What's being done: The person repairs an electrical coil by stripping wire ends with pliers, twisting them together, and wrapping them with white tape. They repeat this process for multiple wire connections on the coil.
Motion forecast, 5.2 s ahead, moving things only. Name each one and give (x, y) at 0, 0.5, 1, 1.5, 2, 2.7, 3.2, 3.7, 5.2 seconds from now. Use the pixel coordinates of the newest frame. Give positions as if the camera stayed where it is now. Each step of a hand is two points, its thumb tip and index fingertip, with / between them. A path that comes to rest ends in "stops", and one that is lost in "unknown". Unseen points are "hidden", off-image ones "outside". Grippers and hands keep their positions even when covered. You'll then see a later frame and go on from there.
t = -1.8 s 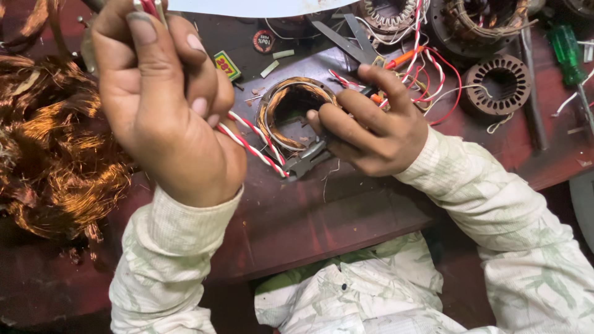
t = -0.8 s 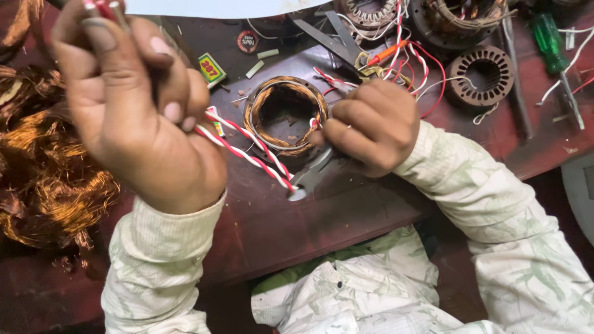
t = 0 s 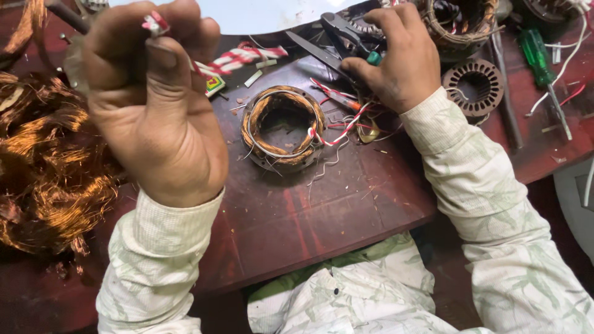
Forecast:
bundle of red and white wires: (209, 67) (220, 88) (176, 102) (288, 153) (336, 126) (347, 121) (356, 134) (360, 134) (356, 146)
twisted red and white wire piece: (338, 139) (338, 139) (382, 164) (391, 166) stops
left hand: (169, 50)/(152, 32) (157, 70)/(162, 61) (103, 68)/(114, 58) (284, 87)/(286, 78) (333, 138)/(326, 128) (335, 128)/(342, 111) (341, 138)/(339, 119) (344, 136)/(349, 116) (345, 133)/(344, 117)
right hand: (349, 66)/(373, 20) (348, 66)/(363, 30) (334, 131)/(337, 125) (345, 67)/(348, 64) (331, 163)/(346, 122) (337, 134)/(359, 122) (358, 141)/(360, 127) (358, 144)/(364, 123) (351, 141)/(358, 123)

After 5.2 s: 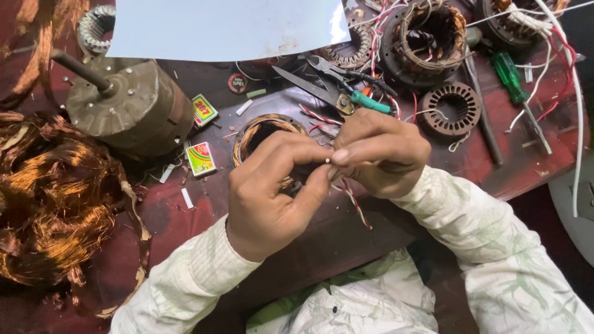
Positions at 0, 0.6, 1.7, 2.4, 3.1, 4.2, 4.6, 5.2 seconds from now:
bundle of red and white wires: (338, 176) (321, 154) (328, 152) (303, 97) (289, 59) (307, 115) (309, 129) (303, 129)
left hand: (327, 165)/(325, 151) (297, 145)/(292, 136) (319, 155)/(314, 146) (231, 74)/(227, 75) (113, 33)/(102, 43) (297, 123)/(286, 93) (299, 127)/(292, 108) (280, 121)/(278, 114)
right hand: (334, 171)/(339, 154) (333, 157)/(350, 148) (338, 155)/(335, 137) (387, 108)/(389, 101) (486, 71)/(471, 67) (308, 124)/(325, 108) (317, 132)/(318, 122) (303, 146)/(291, 121)

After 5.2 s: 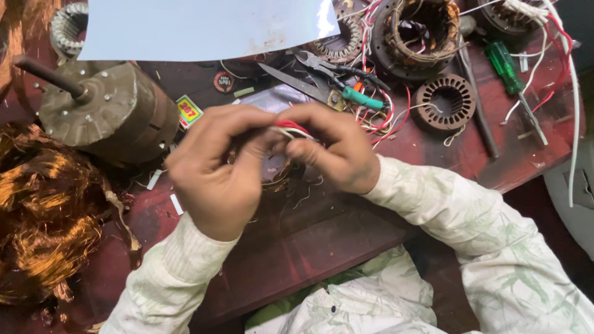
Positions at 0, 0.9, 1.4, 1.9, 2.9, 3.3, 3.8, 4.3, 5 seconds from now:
cutting pliers with green and black handles: (336, 77) (336, 77) (336, 77) (336, 77) (336, 77) (336, 77) (322, 70) (334, 65) (302, 73)
bundle of red and white wires: (291, 130) (254, 118) (243, 128) (299, 40) hidden hidden hidden hidden hidden
white insulated wire: hidden hidden hidden hidden (319, 83) (217, 166) (67, 129) (256, 74) (248, 64)
left hand: (266, 123)/(263, 116) (282, 138)/(290, 103) (205, 105)/(229, 97) (121, 107)/(97, 82) (270, 189)/(263, 171) (200, 171)/(208, 157) (80, 133)/(67, 121) (234, 90)/(241, 73) (231, 85)/(235, 62)
right hand: (292, 147)/(279, 121) (311, 151)/(294, 158) (301, 159)/(298, 178) (330, 70)/(324, 93) (321, 112)/(315, 107) (276, 186)/(278, 168) (333, 85)/(357, 66) (349, 67)/(358, 72) (327, 100)/(308, 85)

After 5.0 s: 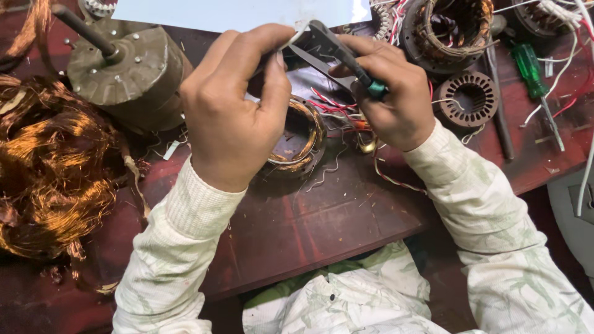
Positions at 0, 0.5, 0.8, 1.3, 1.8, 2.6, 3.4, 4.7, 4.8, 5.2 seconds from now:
cutting pliers with green and black handles: (342, 56) (357, 62) (358, 65) (346, 82) (346, 85) (360, 106) (358, 103) (355, 56) (353, 53) (320, 79)
white insulated wire: (293, 39) (302, 48) (305, 51) (312, 59) (320, 72) (342, 132) (343, 119) (301, 101) (285, 104) (218, 116)
left hand: (273, 60)/(282, 35) (283, 63)/(286, 48) (288, 63)/(290, 57) (297, 70)/(295, 60) (300, 85)/(303, 74) (323, 136)/(323, 123) (323, 121)/(327, 108) (331, 96)/(286, 84) (316, 91)/(269, 85) (204, 136)/(182, 123)
right hand: (356, 88)/(341, 70) (346, 96)/(336, 85) (351, 101)/(333, 72) (357, 97)/(354, 73) (351, 91)/(339, 65) (340, 106)/(341, 75) (349, 104)/(347, 75) (354, 96)/(342, 71) (356, 91)/(348, 67) (331, 102)/(327, 77)

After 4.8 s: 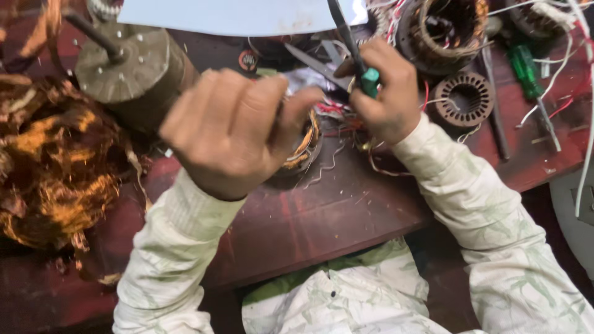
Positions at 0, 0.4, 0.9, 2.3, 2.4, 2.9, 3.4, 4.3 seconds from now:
cutting pliers with green and black handles: (355, 56) (323, 81) (319, 85) stops
white insulated wire: (288, 105) (223, 116) (231, 70) (304, 171) (307, 165) (312, 165) (309, 163) (305, 159)
left hand: (318, 93)/(273, 87) (209, 135)/(189, 123) (217, 111)/(212, 103) (297, 169)/(300, 152) (297, 171)/(301, 155) (305, 171)/(302, 157) (304, 164)/(297, 155) (299, 162)/(293, 155)
right hand: (358, 93)/(350, 70) (332, 104)/(329, 79) (324, 114)/(323, 89) (311, 163)/(310, 149) (311, 150)/(314, 140) (312, 139)/(317, 131) (308, 137)/(313, 130) (309, 156)/(306, 142)

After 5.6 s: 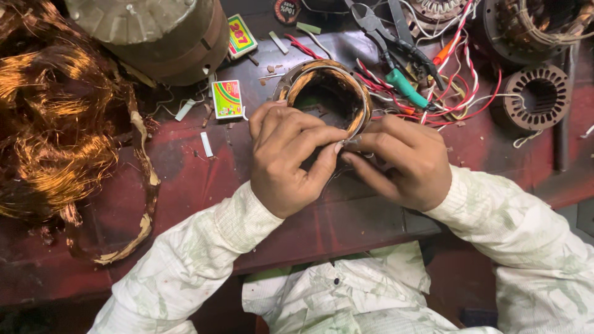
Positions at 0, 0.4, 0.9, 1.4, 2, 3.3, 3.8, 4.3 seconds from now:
right hand: (351, 157)/(354, 143) (353, 153)/(355, 137) (360, 134)/(362, 125) (353, 151)/(355, 137) (349, 168)/(351, 156) (359, 140)/(366, 130) (354, 167)/(358, 157) (360, 125)/(364, 116)

